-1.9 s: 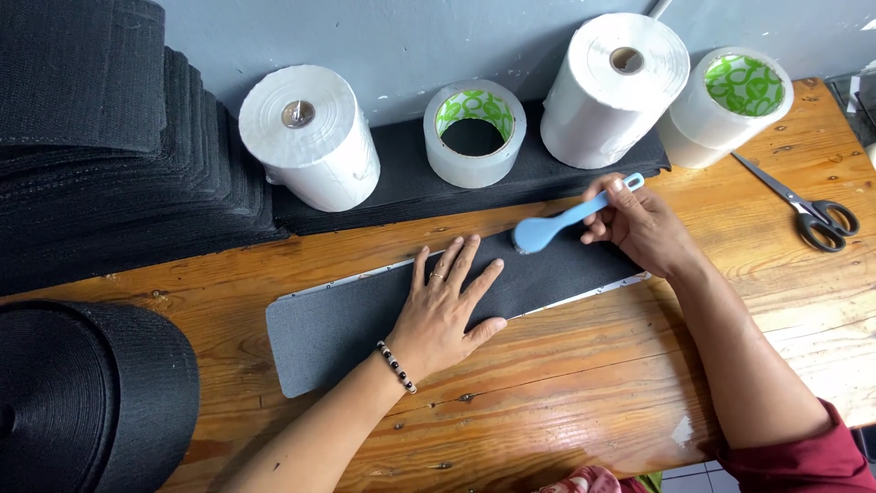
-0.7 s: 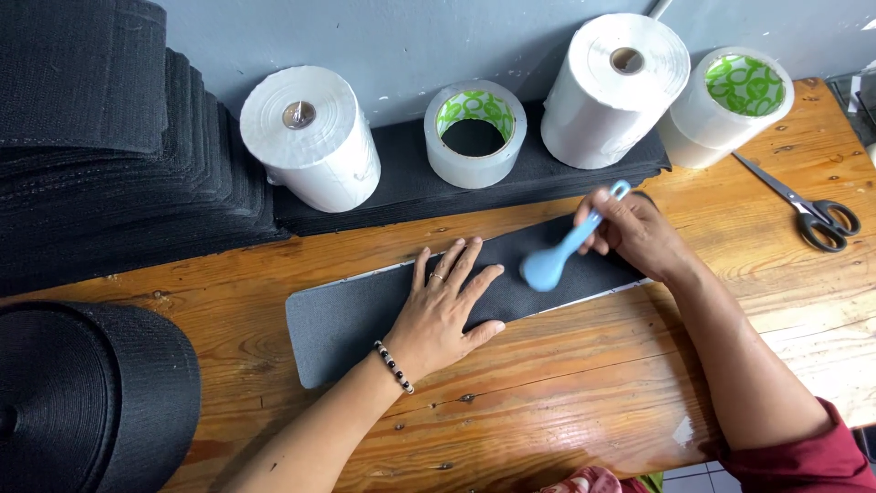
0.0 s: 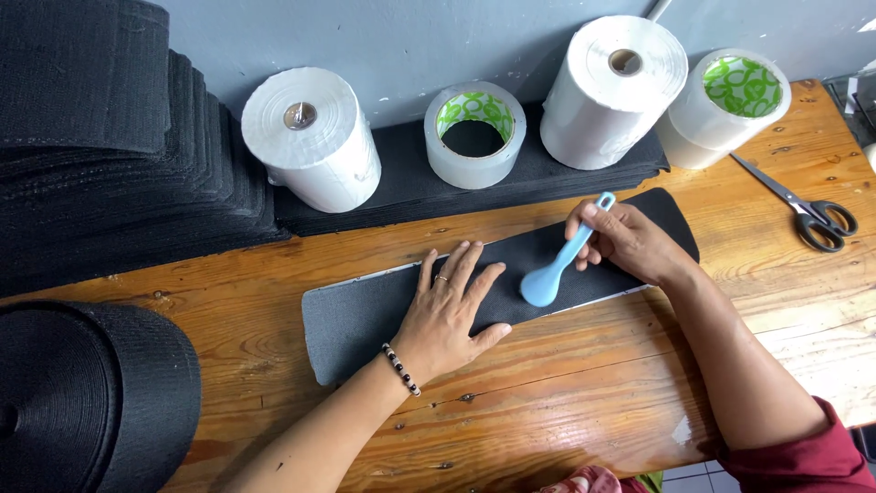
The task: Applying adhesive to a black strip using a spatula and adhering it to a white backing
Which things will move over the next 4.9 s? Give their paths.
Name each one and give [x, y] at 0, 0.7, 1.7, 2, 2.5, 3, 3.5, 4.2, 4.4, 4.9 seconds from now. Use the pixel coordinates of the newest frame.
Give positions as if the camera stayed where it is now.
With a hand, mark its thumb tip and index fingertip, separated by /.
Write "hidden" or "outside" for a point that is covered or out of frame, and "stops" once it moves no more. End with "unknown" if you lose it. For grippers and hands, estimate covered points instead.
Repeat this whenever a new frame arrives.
light blue spatula-like brush: [565, 256] [558, 245] [568, 215] [575, 256] [564, 215] [559, 220] [566, 269] [561, 262] [561, 218] [560, 233]
black fabric strip: [502, 282] [510, 280] [516, 278] [516, 281] [523, 275] [525, 275] [529, 273] [542, 268] [548, 269] [557, 267]
white printed backing sheet: [537, 315] [540, 315] [543, 314] [544, 317] [546, 313] [548, 312] [570, 309] [562, 312] [566, 309] [572, 309]
right hand: [585, 205]/[566, 235] [587, 203]/[567, 227] [610, 178]/[580, 195] [590, 201]/[574, 235] [605, 185]/[577, 197] [599, 192]/[572, 203] [576, 218]/[564, 250] [578, 213]/[561, 241] [601, 189]/[574, 198] [591, 195]/[568, 213]

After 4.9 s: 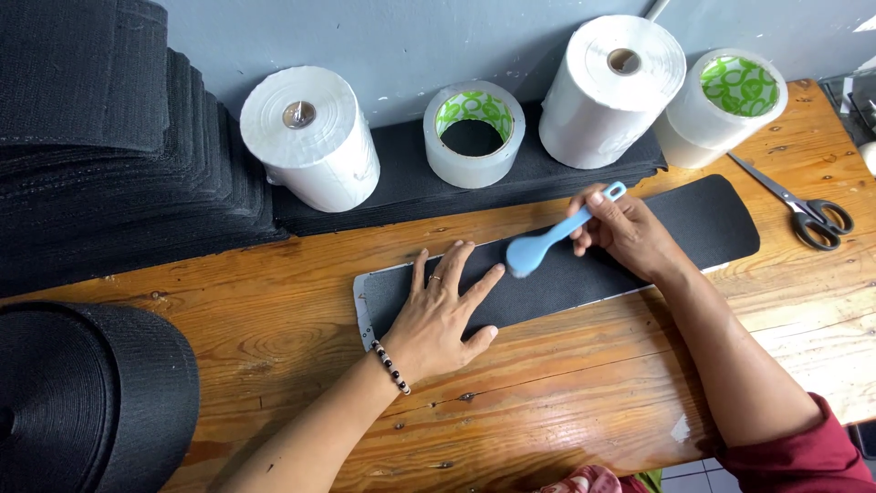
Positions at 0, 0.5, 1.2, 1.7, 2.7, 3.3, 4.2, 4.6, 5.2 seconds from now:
light blue spatula-like brush: [558, 231] [558, 223] [557, 228] [557, 226] [555, 230] [546, 248] [547, 254] [541, 250] [529, 232]
black fabric strip: [556, 266] [565, 265] [576, 263] [586, 264] [597, 258] [607, 254] [633, 248] [637, 245] [649, 248]
white printed backing sheet: [571, 307] [574, 306] [580, 305] [385, 289] [594, 304] [597, 303] [611, 302] stops
left hand: [491, 331]/[499, 268] [489, 334]/[494, 273] [481, 333]/[492, 270] [484, 330]/[487, 272] [491, 327]/[484, 267] [483, 332]/[478, 266] [496, 332]/[479, 265] [486, 332]/[475, 274] [482, 336]/[465, 265]
right hand: [589, 193]/[566, 211] [591, 189]/[564, 204] [590, 192]/[565, 209] [591, 190]/[566, 207] [586, 194]/[561, 214] [573, 208]/[550, 229] [569, 211]/[548, 235] [570, 207]/[546, 229] [564, 204]/[538, 216]

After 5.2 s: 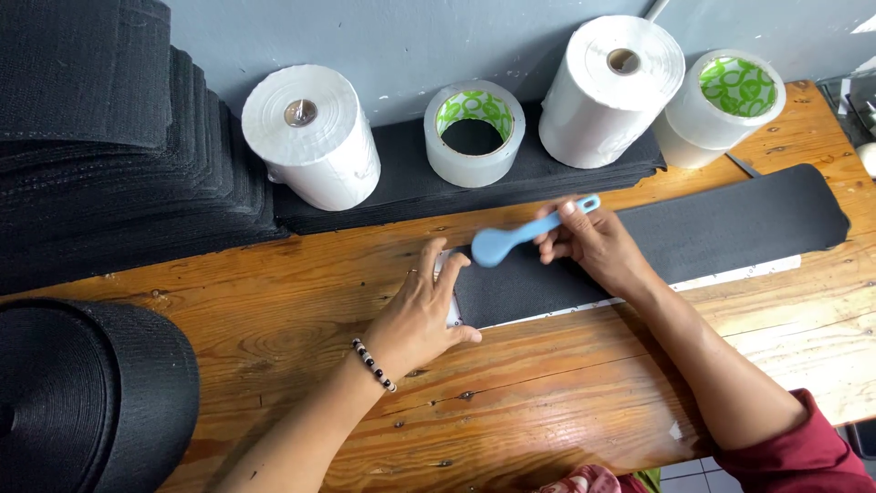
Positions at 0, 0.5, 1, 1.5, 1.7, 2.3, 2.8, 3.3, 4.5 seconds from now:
light blue spatula-like brush: [528, 231] [504, 274] [509, 279] [515, 255] [518, 262] [519, 257] [529, 261] [531, 245] [526, 241]
black fabric strip: [647, 246] [653, 249] [650, 247] [649, 251] [649, 250] [645, 253] [637, 254] [618, 254] [572, 259]
white printed backing sheet: [612, 301] [581, 308] [649, 293] [658, 294] [660, 294] [481, 244] [478, 244] [595, 306] [575, 300]
left hand: [482, 334]/[465, 264] [484, 340]/[466, 232] [480, 335]/[469, 224] [481, 333]/[459, 225] [481, 336]/[458, 228] [473, 336]/[466, 257] [480, 333]/[466, 257] [467, 336]/[470, 263] [449, 330]/[453, 260]
right hand: [563, 203]/[537, 216] [530, 233]/[510, 259] [531, 236]/[512, 260] [543, 221]/[523, 238] [543, 223]/[523, 244] [546, 216]/[525, 240] [549, 214]/[532, 241] [556, 206]/[536, 228] [556, 206]/[531, 227]

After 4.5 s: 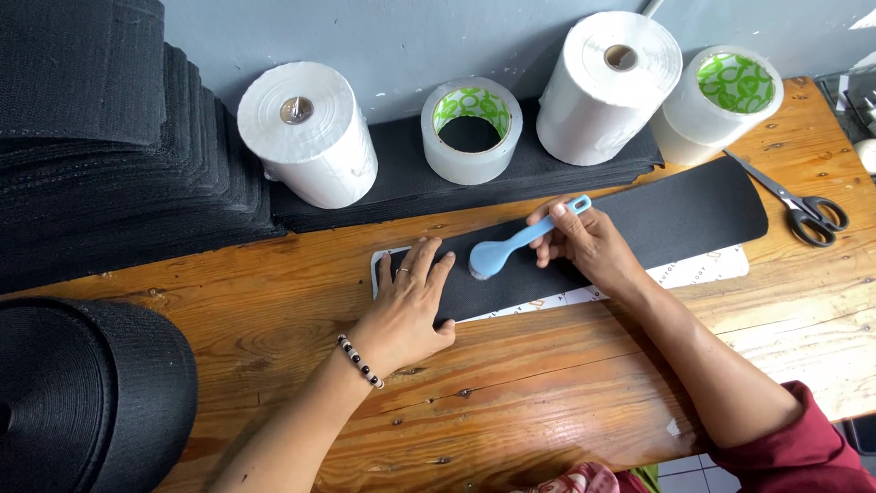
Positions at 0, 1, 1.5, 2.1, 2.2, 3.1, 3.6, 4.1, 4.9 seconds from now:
light blue spatula-like brush: [523, 238] [537, 236] [539, 227] [530, 269] [525, 282] [514, 274] [526, 270] [525, 252] [548, 240]
black fabric strip: [569, 256] [570, 260] [567, 262] [564, 264] [564, 264] [563, 264] [557, 262] [543, 263] [534, 267]
white printed backing sheet: [572, 297] [571, 299] [564, 302] [559, 309] [558, 309] [558, 310] [555, 307] [546, 306] [544, 308]
left hand: [446, 327]/[450, 257] [442, 327]/[450, 258] [465, 311]/[460, 264] [459, 325]/[468, 264] [459, 325]/[467, 263] [458, 323]/[457, 243] [457, 325]/[458, 245] [459, 330]/[458, 261] [466, 325]/[466, 276]
right hand: [553, 203]/[528, 224] [567, 195]/[543, 219] [572, 192]/[546, 208] [546, 223]/[530, 252] [535, 235]/[523, 266] [528, 237]/[516, 258] [540, 227]/[527, 249] [547, 217]/[529, 237] [569, 198]/[550, 222]

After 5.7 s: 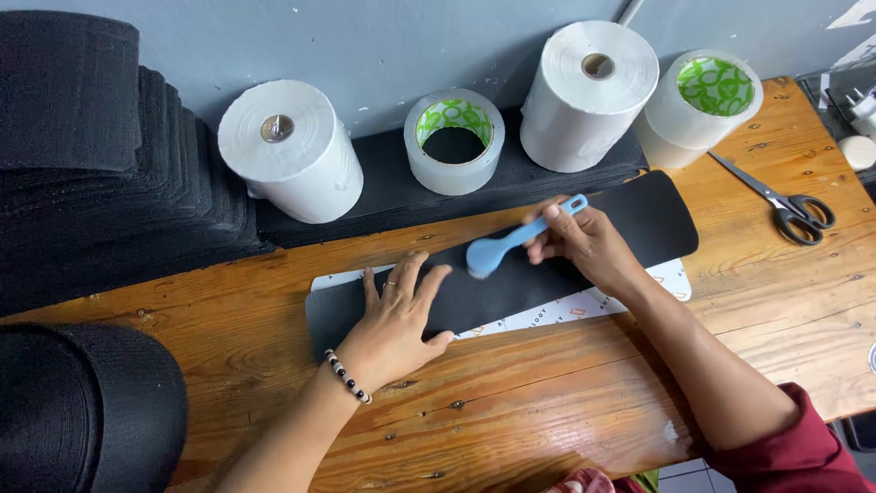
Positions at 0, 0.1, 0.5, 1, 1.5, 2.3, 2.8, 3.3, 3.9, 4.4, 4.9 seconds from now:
light blue spatula-like brush: [520, 236] [522, 228] [531, 241] [516, 255] [516, 262] [516, 265] [524, 266] [530, 273] [523, 258] [530, 271] [529, 278]
black fabric strip: [505, 281] [504, 282] [504, 288] [498, 296] [492, 296] [478, 298] [474, 299] [471, 299] [463, 303] stops
white printed backing sheet: [527, 319] [527, 319] [526, 323] [523, 332] [525, 335] [522, 334] [522, 331] [525, 332] [522, 339] [515, 341] [513, 340]
left hand: [449, 335]/[446, 269] [447, 337]/[456, 272] [454, 343]/[460, 280] [457, 345]/[454, 291] [458, 350]/[454, 263] [451, 356]/[457, 263] [462, 349]/[458, 269] [475, 348]/[469, 274] [465, 356]/[460, 254] [468, 355]/[469, 262] [474, 349]/[471, 262]
right hand: [548, 207]/[526, 223] [552, 199]/[529, 214] [553, 204]/[534, 225] [539, 217]/[520, 241] [533, 225]/[517, 249] [532, 221]/[515, 249] [539, 221]/[525, 250] [540, 227]/[530, 259] [542, 217]/[525, 242] [558, 233]/[535, 252] [553, 242]/[534, 262]

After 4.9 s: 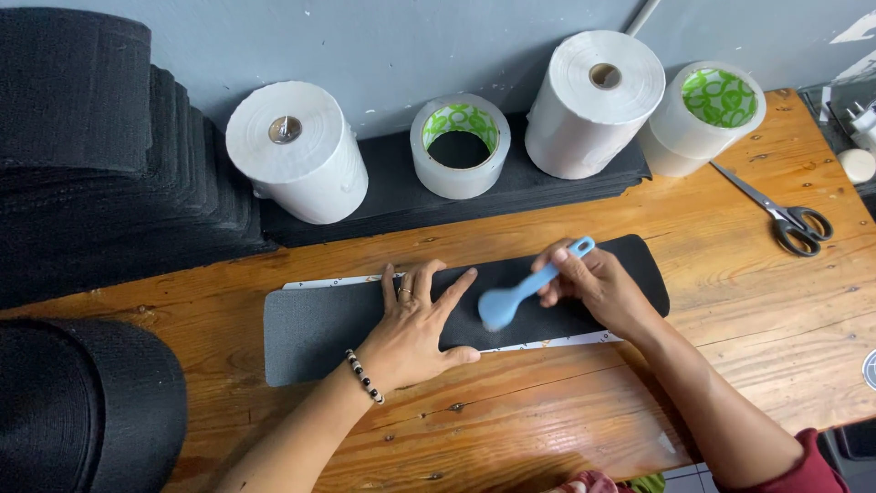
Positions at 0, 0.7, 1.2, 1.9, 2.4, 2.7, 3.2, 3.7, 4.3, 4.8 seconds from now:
light blue spatula-like brush: [530, 285] [546, 268] [548, 262] [561, 290] [560, 296] [558, 253] [556, 262] [556, 271] [562, 254] [571, 264]
black fabric strip: [465, 310] [448, 307] [449, 308] [435, 315] [430, 318] [429, 315] [421, 316] [415, 327] stops
right hand: [554, 249]/[535, 269] [577, 232]/[555, 250] [581, 228]/[557, 246] [577, 240]/[561, 268] [572, 246]/[561, 277] [595, 221]/[569, 234] [588, 227]/[562, 243] [581, 233]/[557, 254] [595, 219]/[569, 237] [599, 224]/[576, 246]

